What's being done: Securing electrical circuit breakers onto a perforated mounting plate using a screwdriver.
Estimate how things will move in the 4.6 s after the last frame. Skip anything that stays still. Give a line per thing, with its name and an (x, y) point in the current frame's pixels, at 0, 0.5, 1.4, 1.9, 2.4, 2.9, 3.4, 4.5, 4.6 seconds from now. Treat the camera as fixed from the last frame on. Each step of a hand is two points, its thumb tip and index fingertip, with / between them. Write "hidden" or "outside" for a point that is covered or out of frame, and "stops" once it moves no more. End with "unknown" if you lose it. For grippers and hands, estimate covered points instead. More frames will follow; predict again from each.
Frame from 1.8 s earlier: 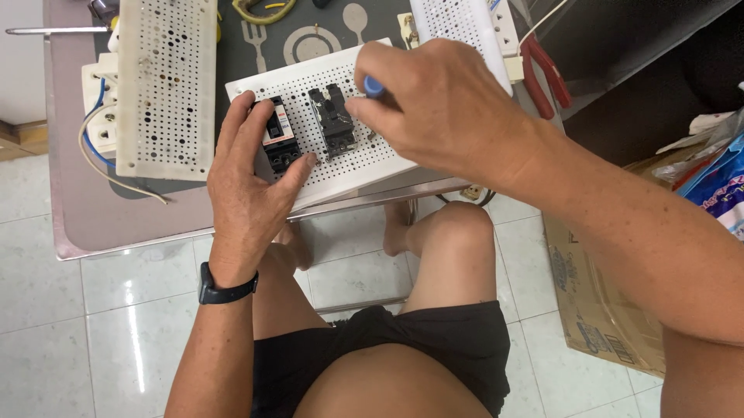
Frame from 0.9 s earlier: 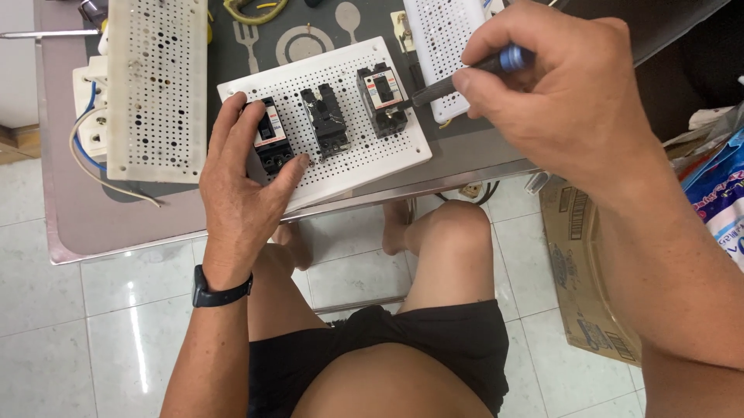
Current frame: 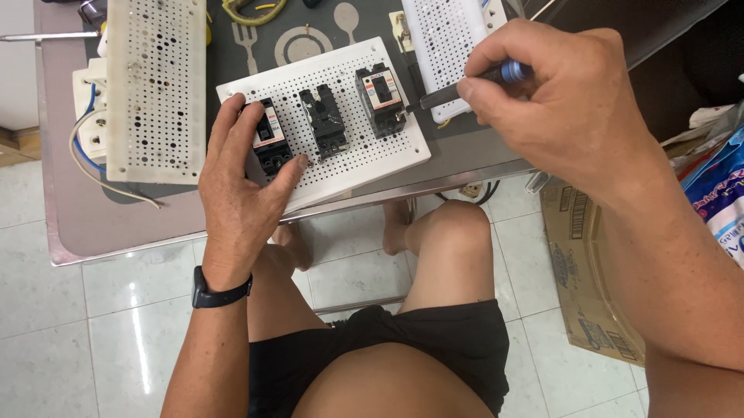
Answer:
black screwdriver with blue cap: (465, 88) (463, 88) (456, 93) (426, 78) (426, 46) (425, 55) (421, 57) (422, 63) (425, 52)
right hand: (470, 78)/(472, 81) (467, 82)/(473, 85) (452, 86)/(459, 90) (429, 63)/(423, 72) (399, 58)/(409, 59) (398, 70)/(374, 31) (417, 65)/(365, 37) (422, 72)/(394, 58) (404, 73)/(421, 70)

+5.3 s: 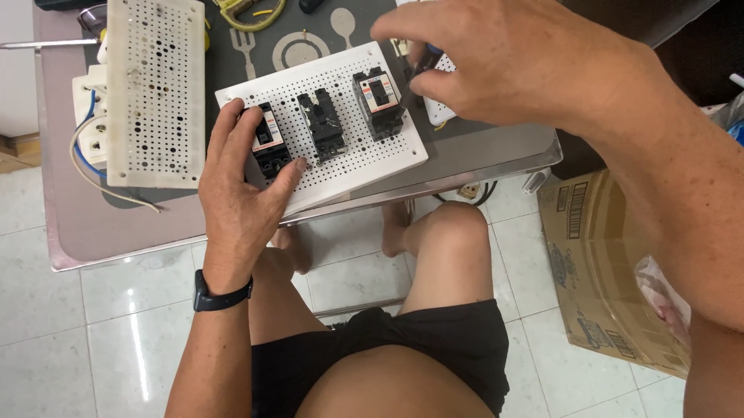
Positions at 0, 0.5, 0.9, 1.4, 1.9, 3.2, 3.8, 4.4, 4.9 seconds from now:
right hand: (428, 74)/(387, 52) (396, 64)/(406, 67) (405, 65)/(392, 47) (407, 74)/(361, 47) (388, 74)/(381, 48) (397, 70)/(375, 55) (411, 89)/(357, 43) (394, 70)/(371, 40) (431, 88)/(408, 79)

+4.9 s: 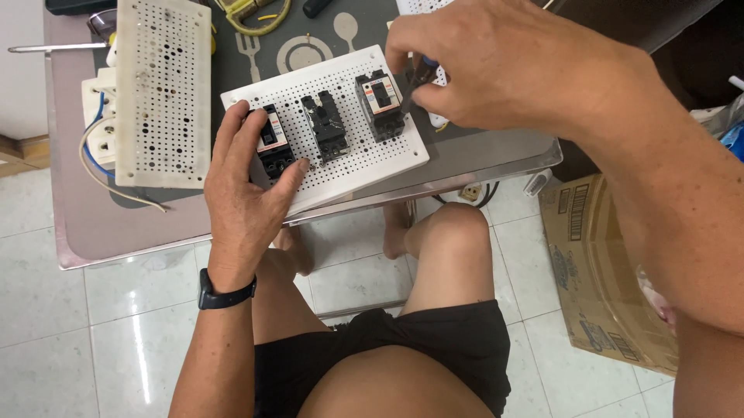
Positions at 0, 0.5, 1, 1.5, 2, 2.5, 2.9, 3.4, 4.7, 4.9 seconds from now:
black screwdriver with blue cap: (421, 74) (417, 64) (418, 70) (415, 68) (409, 64) (413, 68) (413, 69) (429, 61) (409, 55) (414, 57)
left hand: (301, 161)/(262, 113) (302, 161)/(263, 114) (301, 163)/(261, 113) (302, 161)/(263, 112) (301, 161)/(262, 113) (301, 160)/(262, 112) (296, 156)/(266, 106) (443, 70)/(435, 42) (412, 51)/(402, 53) (412, 52)/(413, 56)
right hand: (432, 89)/(409, 81) (396, 82)/(419, 87) (405, 97)/(388, 63) (413, 86)/(406, 86) (382, 80)/(391, 74) (401, 77)/(364, 60) (391, 81)/(355, 27) (387, 77)/(400, 12) (569, 70)/(559, 55) (564, 74)/(553, 61)

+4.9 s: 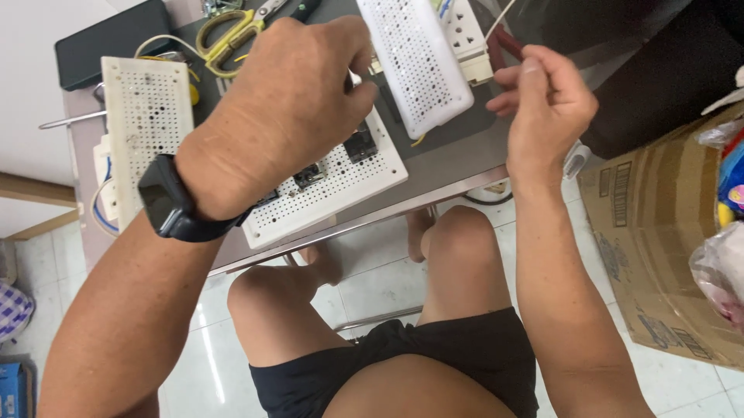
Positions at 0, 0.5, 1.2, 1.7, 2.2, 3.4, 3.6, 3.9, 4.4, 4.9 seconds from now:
left hand: (348, 78)/(345, 84) (349, 76)/(340, 91) (355, 78)/(347, 93) (362, 75)/(358, 81) (354, 79)/(360, 76) (364, 68)/(350, 63) (350, 78)/(365, 56) (361, 76)/(352, 78) (349, 82)/(372, 52) (358, 101)/(377, 50)
right hand: (533, 64)/(521, 51) (403, 144)/(401, 144) (392, 152)/(388, 147) (396, 143)/(411, 168) (397, 143)/(392, 153) stops

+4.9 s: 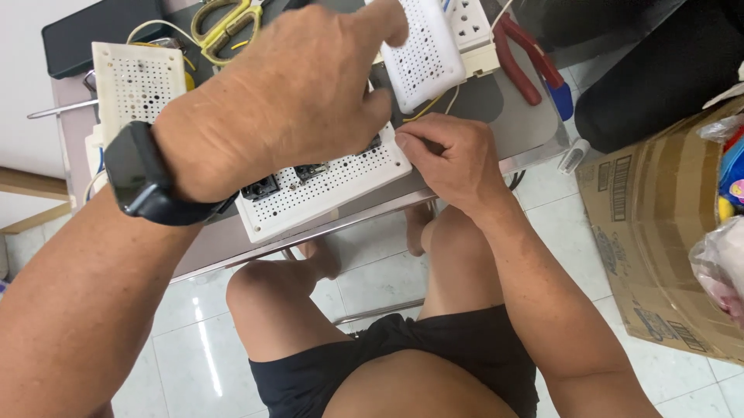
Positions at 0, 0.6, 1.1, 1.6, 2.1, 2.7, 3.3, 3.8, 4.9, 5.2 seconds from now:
black screwdriver with blue cap: hidden hidden hidden (359, 63) (350, 66) (351, 82) (348, 70) (355, 79) (356, 73) (346, 73)
left hand: (366, 88)/(385, 35) (366, 73)/(362, 47) (364, 67)/(349, 78) (352, 75)/(363, 77) (369, 67)/(343, 86) (345, 95)/(386, 82) (354, 75)/(342, 94) (357, 79)/(360, 84) (377, 78)/(399, 38) (361, 88)/(382, 61)

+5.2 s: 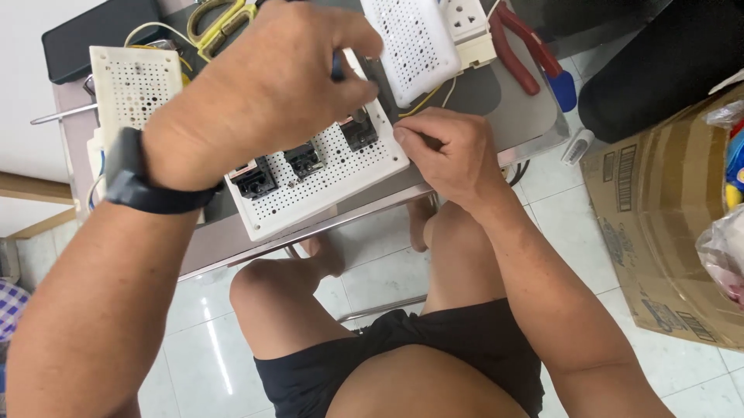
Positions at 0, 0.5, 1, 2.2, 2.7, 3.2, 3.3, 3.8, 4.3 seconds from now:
left hand: (353, 85)/(374, 57) (358, 67)/(320, 81) (352, 69)/(321, 83) (334, 81)/(342, 75) (334, 88)/(350, 68) (340, 88)/(359, 72) (335, 86)/(345, 81) (312, 105)/(344, 106) (348, 84)/(366, 80)

